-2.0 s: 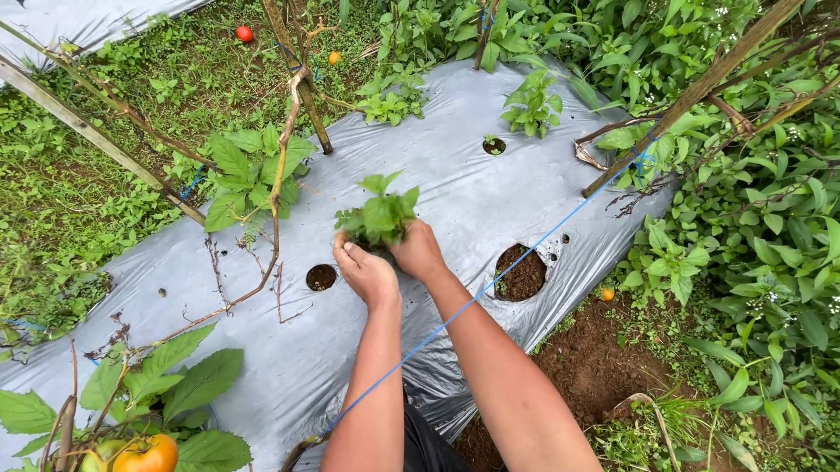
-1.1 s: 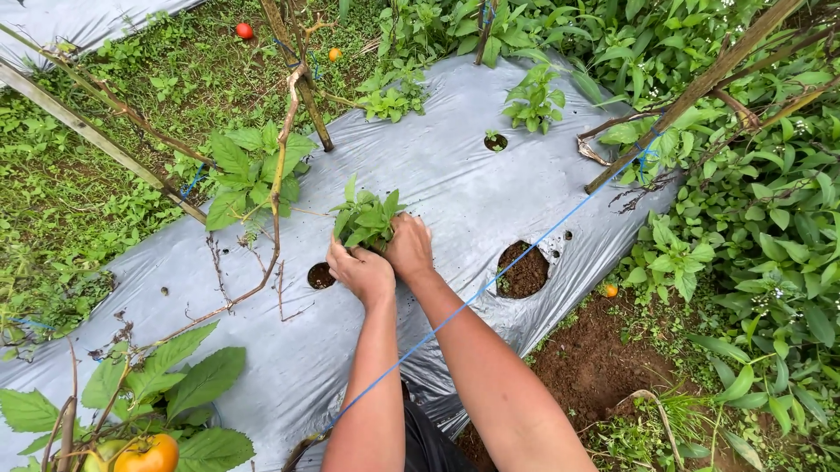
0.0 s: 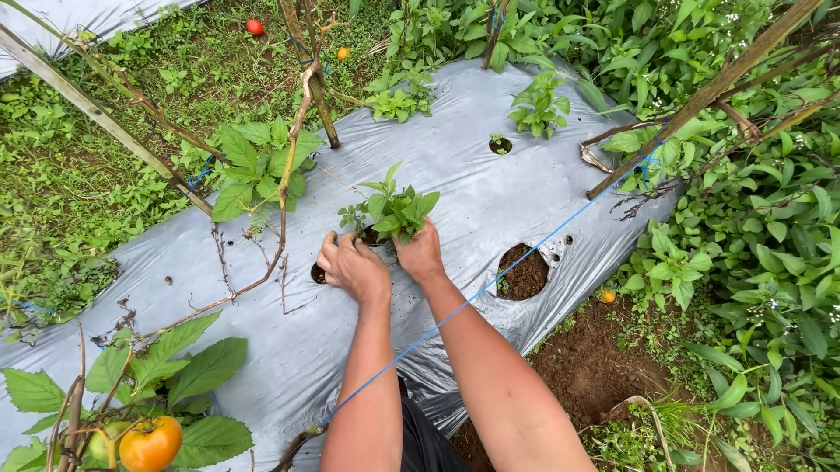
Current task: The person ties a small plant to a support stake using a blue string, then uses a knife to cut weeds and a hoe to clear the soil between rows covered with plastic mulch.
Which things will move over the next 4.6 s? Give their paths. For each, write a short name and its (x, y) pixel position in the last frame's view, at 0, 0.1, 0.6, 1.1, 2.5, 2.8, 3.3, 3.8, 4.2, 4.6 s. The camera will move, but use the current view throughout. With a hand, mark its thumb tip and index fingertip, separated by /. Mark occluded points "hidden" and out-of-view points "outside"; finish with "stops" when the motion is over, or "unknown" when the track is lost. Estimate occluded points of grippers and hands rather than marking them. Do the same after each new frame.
leafy green weed bunch: (392, 211) (395, 210) (400, 211) (400, 211) (410, 222) (401, 235) (427, 244) (518, 287) (589, 361) (650, 427)
left hand: (358, 245)/(357, 237) (361, 244)/(361, 238) (367, 245)/(363, 239) (367, 242)/(363, 242) (377, 228)/(382, 220) (389, 239)/(381, 218) (409, 246)/(414, 235) (517, 306)/(514, 288) (597, 402)/(590, 381) (626, 449)/(620, 433)
right hand: (396, 230)/(392, 225) (397, 230)/(393, 225) (397, 229)/(399, 220) (395, 228)/(401, 218) (415, 244)/(415, 224) (403, 273)/(400, 243) (429, 260)/(425, 248) (511, 329)/(519, 316) (587, 411)/(595, 376) (651, 471)/(685, 467)

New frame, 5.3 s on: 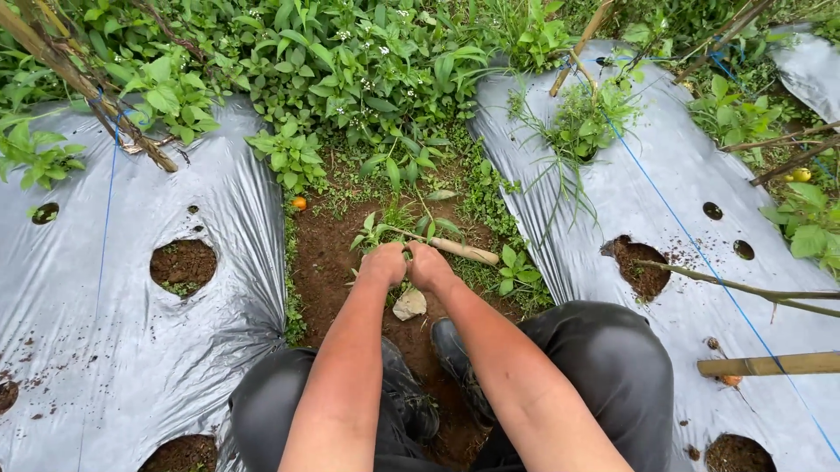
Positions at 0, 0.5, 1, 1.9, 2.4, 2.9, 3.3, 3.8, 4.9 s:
left hand: (399, 262)/(403, 256) (429, 254)/(430, 248) (454, 264)/(456, 264) (515, 271)/(520, 269) (512, 274)/(514, 272) (538, 295)/(526, 274) (520, 299)/(513, 300) (524, 288)/(518, 290) (512, 289)/(508, 292)
right hand: (403, 262)/(404, 252) (456, 255)/(458, 248) (501, 310)/(504, 311) (525, 305)/(527, 305) (560, 309)/(561, 301) (549, 316)/(546, 314) (545, 305)/(543, 305) (542, 303)/(540, 299) (525, 299)/(526, 295)

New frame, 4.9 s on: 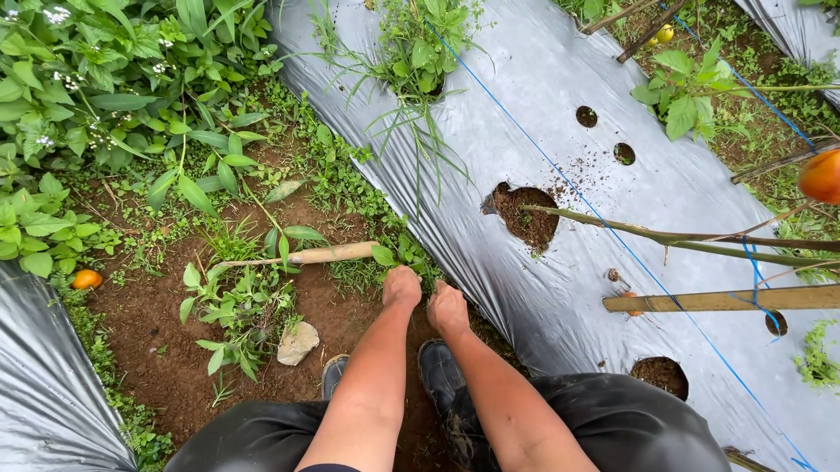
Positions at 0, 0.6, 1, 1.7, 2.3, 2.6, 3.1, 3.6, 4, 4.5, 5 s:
small wooden-handled knife: hidden (429, 284) (458, 266) (460, 262) (460, 262) (456, 266) (418, 292) (387, 283) (389, 276) (356, 253) (325, 243)
left hand: (420, 281)/(418, 283) (361, 262)/(350, 264) (438, 289)/(429, 278) (444, 276)/(440, 274) (447, 277)/(445, 270) (435, 270)/(435, 267) (364, 268)/(365, 263) (387, 301)/(383, 296) (386, 296)/(378, 297) (350, 271)/(338, 271) (326, 264)/(315, 265)
right hand: (436, 294)/(437, 284) (427, 302)/(431, 298) (456, 281)/(459, 274) (460, 275)/(463, 267) (460, 278)/(464, 270) (457, 281)/(459, 273) (414, 307)/(419, 300) (391, 292)/(389, 285) (428, 297)/(428, 282) (422, 290)/(421, 290) (404, 284)/(412, 269)

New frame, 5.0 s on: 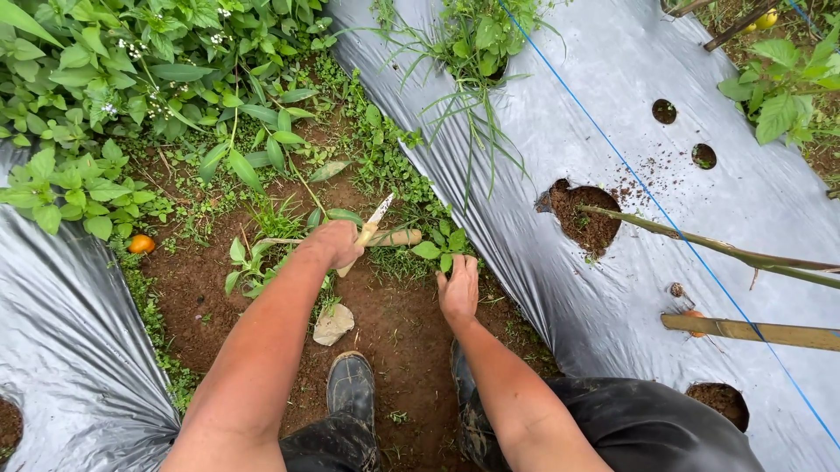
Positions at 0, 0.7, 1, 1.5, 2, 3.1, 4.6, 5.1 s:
small wooden-handled knife: (367, 232) (349, 276) stops
wooden-handled hand hoe: (365, 239) (365, 239) (365, 239) (333, 235) (332, 232) (326, 219) (390, 262) (438, 291)
left hand: (364, 251)/(352, 250) (343, 265)/(341, 269) (349, 258)/(349, 259) (373, 254)/(370, 249) (370, 229)/(375, 230) (352, 228)/(365, 224) (325, 244)/(321, 231) (403, 257)/(404, 233)
right hand: (441, 276)/(450, 261) (437, 275)/(441, 272) (430, 275)/(435, 272) (421, 272)/(434, 262) (401, 271)/(409, 261) (363, 251)/(369, 250) (371, 293)/(383, 284) (423, 295)/(433, 299)

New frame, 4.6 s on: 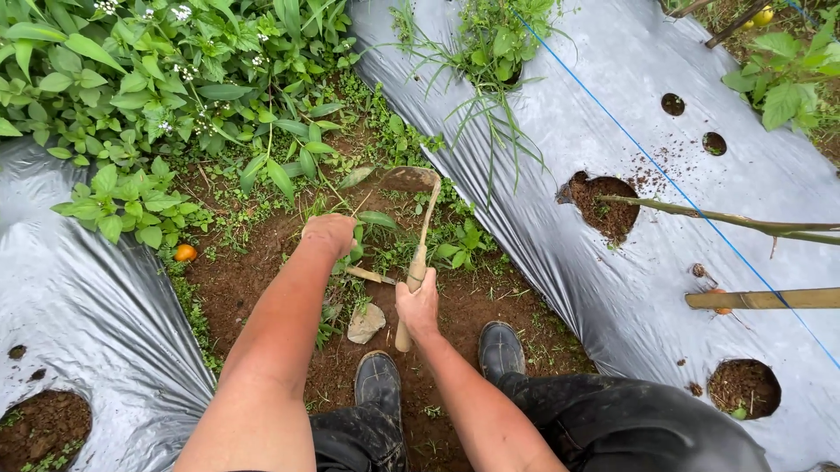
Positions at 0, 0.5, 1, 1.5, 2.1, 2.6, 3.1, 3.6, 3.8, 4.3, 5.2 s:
wooden-handled hand hoe: (420, 256) (466, 282) (473, 290) (466, 293) (458, 289) (455, 293) (446, 297) (428, 298) (438, 303) (423, 301) (414, 297)
small broad-leaved weed: (462, 245) (462, 245) (462, 245) (462, 245) (462, 245) (462, 245) (462, 245) (425, 234) (423, 239) (422, 240) (406, 236)
left hand: (355, 244)/(350, 233) (430, 253)/(429, 232) (471, 250)/(464, 233) (457, 251)/(458, 251) (446, 253)/(446, 254) (442, 252)/(442, 254) (425, 247)/(427, 248) (415, 250)/(409, 242) (404, 237)/(400, 230) (386, 217)/(381, 210) (375, 206)/(372, 201)
right hand: (403, 287)/(413, 279) (451, 288)/(460, 292) (461, 294)/(471, 295) (454, 298)/(461, 298) (449, 287)/(452, 294) (445, 291)/(447, 300) (438, 292)/(436, 303) (419, 289)/(423, 292) (426, 291)/(438, 294) (412, 291)/(425, 294) (414, 288)/(431, 288)

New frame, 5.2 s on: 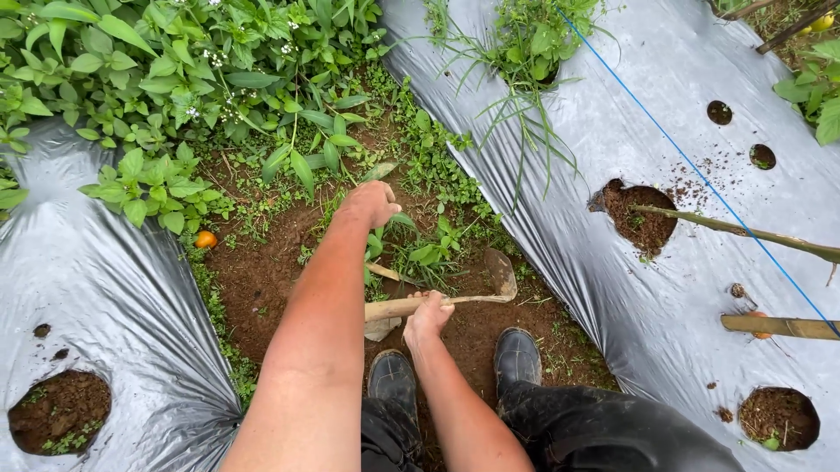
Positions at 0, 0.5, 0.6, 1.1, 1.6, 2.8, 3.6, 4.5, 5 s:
leafy green weed bunch: (373, 245) (373, 245) (373, 245) (373, 245) (373, 245) (373, 245) (373, 245) (338, 245) (321, 234)
wooden-handled hand hoe: (430, 303) (436, 292) (431, 286) (432, 284) (441, 287) (420, 308) (393, 284) (424, 284) (398, 296)
small broad-leaved weed: (436, 245) (436, 245) (436, 245) (418, 248) (419, 251) (418, 254) (393, 244) (388, 250) (382, 232)
left hand: (398, 210)/(395, 204) (404, 209)/(400, 205) (403, 208)/(402, 204) (408, 207)/(405, 204) (413, 205)/(410, 201) (398, 213)/(395, 210) (377, 210)/(377, 213) (372, 269)/(369, 273) (350, 244)/(354, 222)
right hand: (431, 293)/(448, 294) (436, 281)/(453, 283) (429, 278)/(440, 279) (432, 278)/(443, 281) (434, 279)/(444, 281) (415, 298)/(429, 301) (381, 281)/(390, 280) (416, 279)/(421, 279) (388, 300)/(388, 303)

